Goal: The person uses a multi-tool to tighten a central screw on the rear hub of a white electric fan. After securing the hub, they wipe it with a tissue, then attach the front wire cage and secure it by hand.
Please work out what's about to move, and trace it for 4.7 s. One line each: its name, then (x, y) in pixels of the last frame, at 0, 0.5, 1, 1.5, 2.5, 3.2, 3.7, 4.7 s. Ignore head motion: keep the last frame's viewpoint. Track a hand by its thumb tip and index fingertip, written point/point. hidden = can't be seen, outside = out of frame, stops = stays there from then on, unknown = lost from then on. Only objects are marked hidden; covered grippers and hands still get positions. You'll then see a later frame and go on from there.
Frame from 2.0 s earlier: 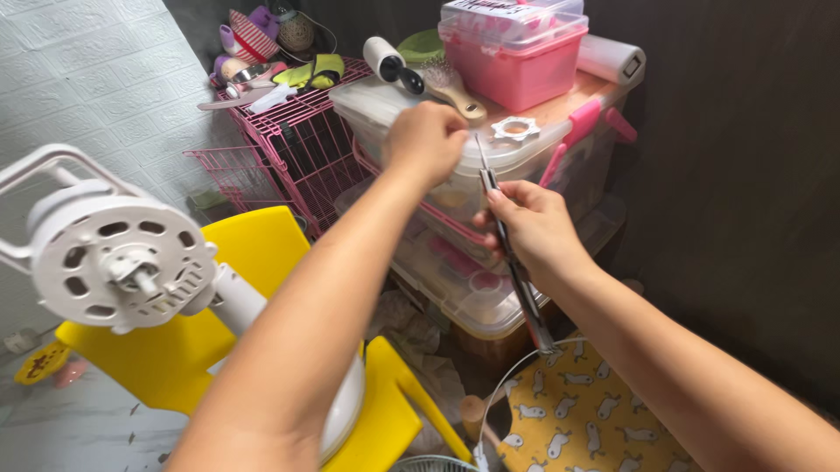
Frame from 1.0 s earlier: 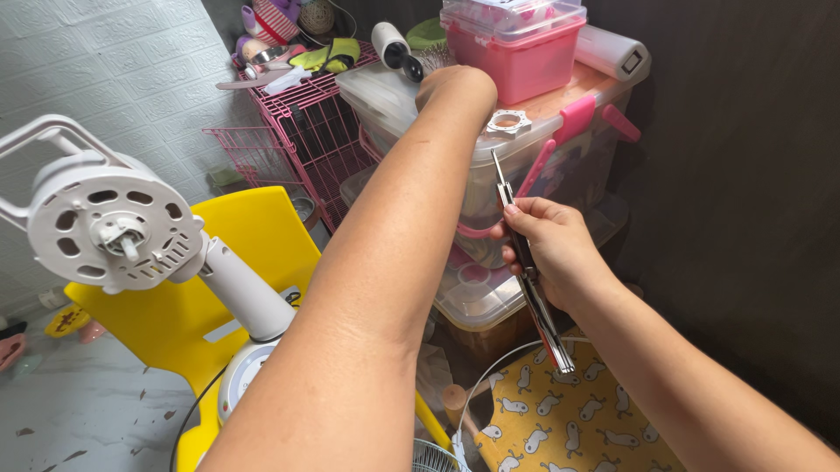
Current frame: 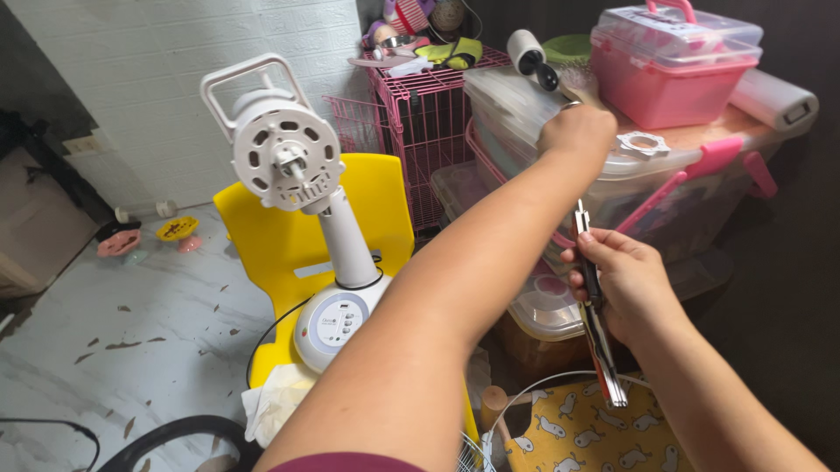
red and silver multi-tool: (595, 315) (366, 263) (321, 269) (353, 328) (340, 303) (340, 301) (346, 301) (347, 300)
small metal screw: hidden (343, 223) (303, 223) (302, 214) (291, 199) (290, 197) stops
left hand: (592, 137)/(593, 133) (325, 230)/(336, 227) (299, 224)/(310, 221) (297, 208)/(309, 219) (286, 201)/(299, 201) (286, 202)/(300, 199) (286, 200)/(304, 200) (289, 196)/(307, 200)
right hand: (584, 237)/(576, 238) (368, 277)/(371, 258) (318, 280)/(322, 270) (319, 262)/(308, 278) (312, 248)/(304, 271) (314, 245)/(309, 272) (315, 241)/(303, 259) (316, 239)/(308, 263)

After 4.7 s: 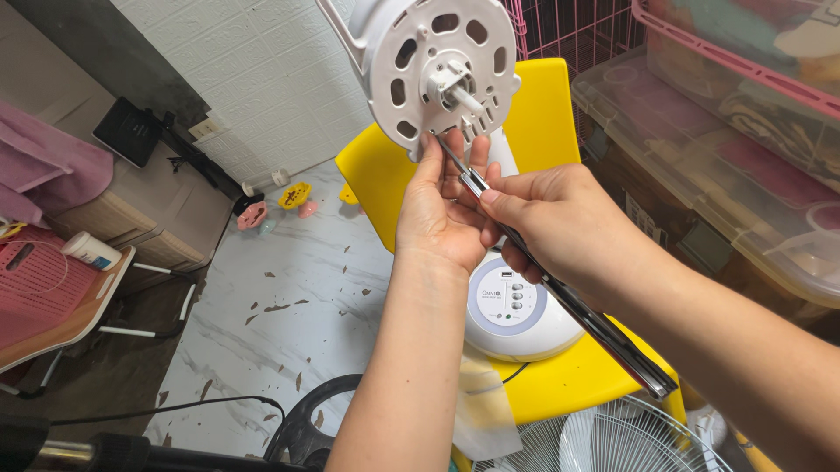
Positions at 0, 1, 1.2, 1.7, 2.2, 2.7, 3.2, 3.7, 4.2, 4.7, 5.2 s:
red and silver multi-tool: (550, 282) (550, 284) (551, 279) (520, 267) (526, 267) (533, 256) (519, 256) (536, 233) (496, 249) (524, 270) (497, 257)
small metal screw: (433, 132) (432, 138) (431, 138) (434, 136) (425, 143) (428, 152) (428, 159) (420, 158) (419, 150) (419, 157) (413, 163)
left hand: (425, 137)/(447, 139) (424, 143)/(440, 143) (426, 145)/(443, 142) (434, 165)/(475, 162) (432, 169)/(469, 160) (456, 190)/(497, 174) (451, 187)/(495, 171) (479, 201)/(507, 194) (459, 194)/(487, 199) (465, 213)/(488, 203) (454, 217)/(488, 193)
right hand: (486, 195)/(480, 231) (481, 197)/(474, 230) (482, 191)/(467, 220) (487, 186)/(462, 197) (553, 328)/(568, 271) (582, 270)/(534, 287) (553, 335)/(555, 296) (549, 278)/(586, 303) (531, 326)/(552, 278) (554, 291)/(514, 314) (517, 315)/(518, 299)

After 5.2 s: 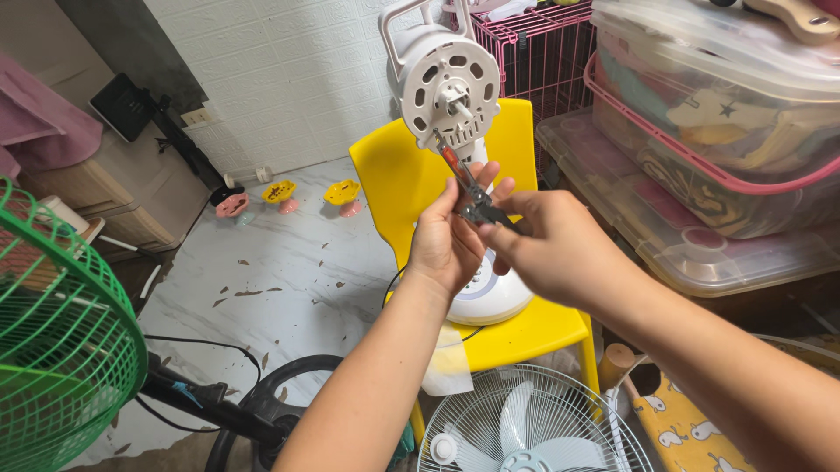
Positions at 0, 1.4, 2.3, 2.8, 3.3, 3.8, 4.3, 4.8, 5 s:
red and silver multi-tool: (479, 206) (494, 188) (496, 201) (477, 199) (497, 194) (496, 205) (493, 185) (503, 199) (498, 189)
small metal screw: (436, 131) (429, 131) (417, 128) (414, 131) (418, 129) (417, 129) (418, 134) (417, 127) (416, 125)
left hand: (452, 179)/(476, 168) (455, 172)/(476, 166) (461, 155)/(480, 151) (442, 156)/(470, 148) (453, 166)/(474, 151) (464, 161)/(471, 164) (458, 149)/(478, 147) (453, 149)/(473, 148) (464, 139)/(476, 144)
right hand: (490, 235)/(490, 232) (525, 232)/(526, 219) (494, 189)/(491, 235) (479, 228)/(481, 208) (512, 197)/(487, 202) (507, 256)/(506, 208) (488, 214)/(521, 189) (497, 183)/(492, 211) (487, 229)/(517, 191)

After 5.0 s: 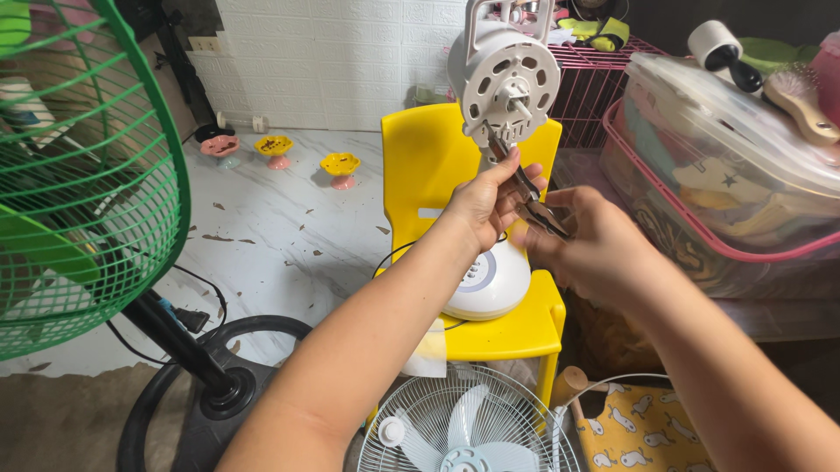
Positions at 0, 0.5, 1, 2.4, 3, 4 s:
red and silver multi-tool: (534, 203) (540, 181) (540, 195) (530, 191) (531, 193) (526, 179)
left hand: (515, 150)/(521, 159) (512, 151)/(525, 158) (501, 152)/(521, 166) (496, 36)/(490, 32) (507, 44)/(480, 39) (517, 76)/(510, 39)
right hand: (521, 234)/(553, 209) (560, 194)/(549, 189) (544, 221)/(557, 209) (522, 203)/(543, 211) (528, 204)/(543, 185) (538, 225)/(539, 183)

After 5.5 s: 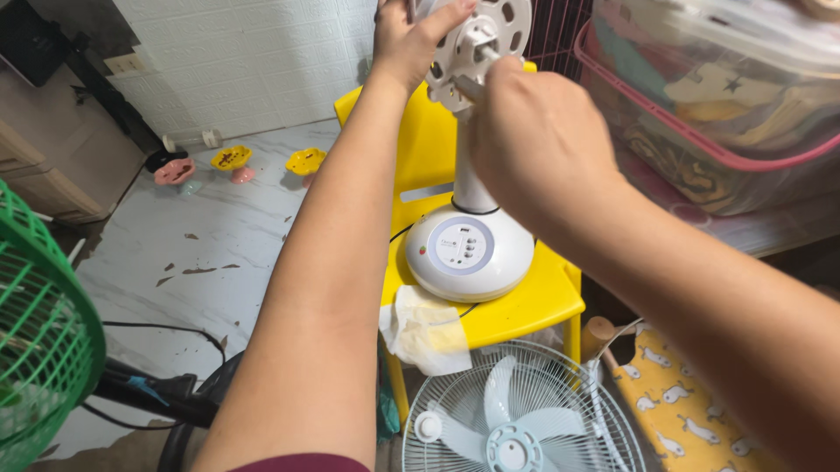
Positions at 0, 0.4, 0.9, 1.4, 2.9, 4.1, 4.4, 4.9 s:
red and silver multi-tool: (472, 90) (482, 113) (492, 137) (521, 164) (533, 174) (485, 111) stops
left hand: (464, 9)/outside (470, 33)/outside (455, 28)/outside (457, 39)/outside stops
right hand: (492, 111)/(514, 102) (500, 155)/(519, 145) (505, 171)/(518, 143) (519, 144)/(505, 173) (479, 103)/(472, 139) (487, 142)/(516, 149) (505, 154)/(518, 146) (506, 149)/(518, 142)

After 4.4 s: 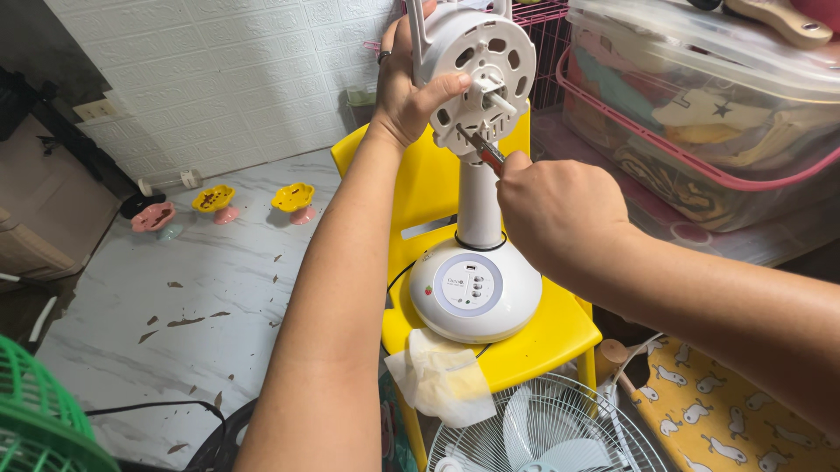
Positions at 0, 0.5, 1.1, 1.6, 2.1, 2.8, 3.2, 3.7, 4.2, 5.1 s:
red and silver multi-tool: (495, 159) (492, 155) (486, 157) (550, 242) (572, 205) (618, 234) (839, 184) outside outside (793, 185)
left hand: (462, 85)/(430, 5) (462, 85)/(431, 8) (459, 79)/(425, 6) (464, 79)/(432, 9) (459, 80)/(429, 10) (535, 38)/outside outside outside outside/(829, 30) (652, 40)/(679, 29)
right hand: (525, 200)/(537, 189) (525, 193)/(536, 185) (496, 187)/(514, 187) (476, 162)/(487, 202) (489, 139)/(481, 178) (574, 124)/(541, 182) outside/(808, 121) outside outside (736, 112)/(691, 145)

